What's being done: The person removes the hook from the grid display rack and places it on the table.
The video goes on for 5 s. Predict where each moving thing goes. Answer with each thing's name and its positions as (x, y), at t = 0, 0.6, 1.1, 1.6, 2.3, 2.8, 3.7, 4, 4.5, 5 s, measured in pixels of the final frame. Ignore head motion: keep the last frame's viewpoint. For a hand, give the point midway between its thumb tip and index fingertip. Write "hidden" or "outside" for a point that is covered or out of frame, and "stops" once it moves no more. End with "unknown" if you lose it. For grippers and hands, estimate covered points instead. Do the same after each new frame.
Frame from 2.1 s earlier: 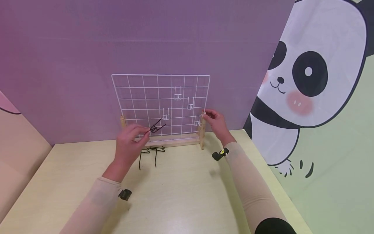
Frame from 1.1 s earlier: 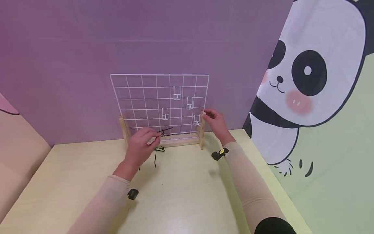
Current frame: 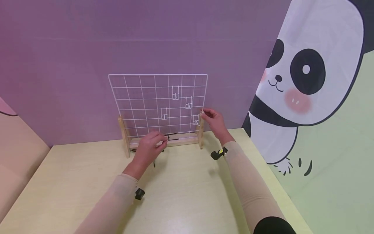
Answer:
black wire hook: (170, 137) (171, 141) (170, 145) (170, 145) (170, 148) stops
left hand: (163, 141) (163, 144) (164, 146) (163, 147) (163, 149) (164, 150) (165, 155) (165, 156) stops

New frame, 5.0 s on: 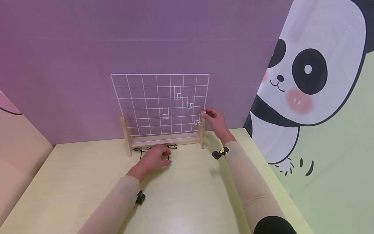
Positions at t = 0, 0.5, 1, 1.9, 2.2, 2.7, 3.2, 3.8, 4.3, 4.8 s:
left hand: (166, 158) (166, 157) (164, 151) (161, 129) (162, 122) (164, 119) (164, 120) (164, 118) (162, 115) (163, 115)

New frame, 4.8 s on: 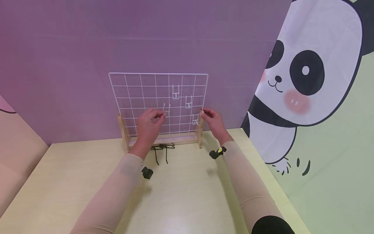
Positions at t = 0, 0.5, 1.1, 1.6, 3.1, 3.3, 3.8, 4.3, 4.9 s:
white wire hook: (166, 110) (171, 115) (173, 118) (179, 122) (184, 136) (184, 138) (185, 141) (185, 144) (185, 146)
left hand: (161, 115) (163, 116) (165, 118) (170, 124) (177, 138) (177, 140) (177, 142) (178, 143) (177, 145)

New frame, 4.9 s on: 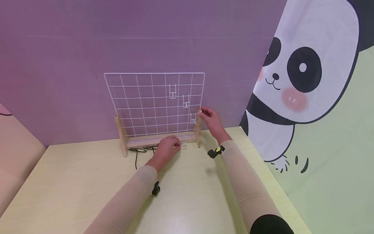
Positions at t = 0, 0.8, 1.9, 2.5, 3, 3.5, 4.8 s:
left hand: (175, 146) (177, 149) (178, 151) (175, 142) (170, 117) (169, 100) (171, 94)

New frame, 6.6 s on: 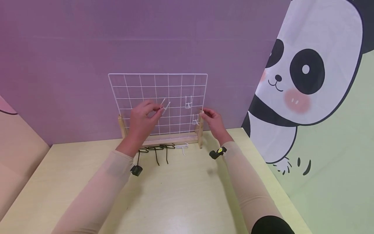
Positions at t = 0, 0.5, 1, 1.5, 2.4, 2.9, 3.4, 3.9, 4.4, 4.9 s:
white wire hook: (164, 107) (160, 116) (156, 123) (152, 131) (148, 143) (147, 149) (148, 152) (149, 154) stops
left hand: (159, 109) (154, 119) (150, 126) (146, 133) (141, 145) (141, 150) (142, 153) (143, 154) (143, 156) (144, 159)

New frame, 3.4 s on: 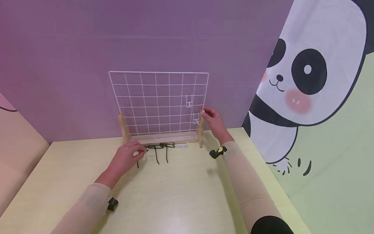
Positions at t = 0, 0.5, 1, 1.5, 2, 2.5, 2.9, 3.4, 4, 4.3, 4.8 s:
left hand: (142, 152) (143, 152) (143, 155) (144, 158) (144, 160) (144, 161) (144, 159) (152, 152) (166, 136) (176, 123) (184, 109)

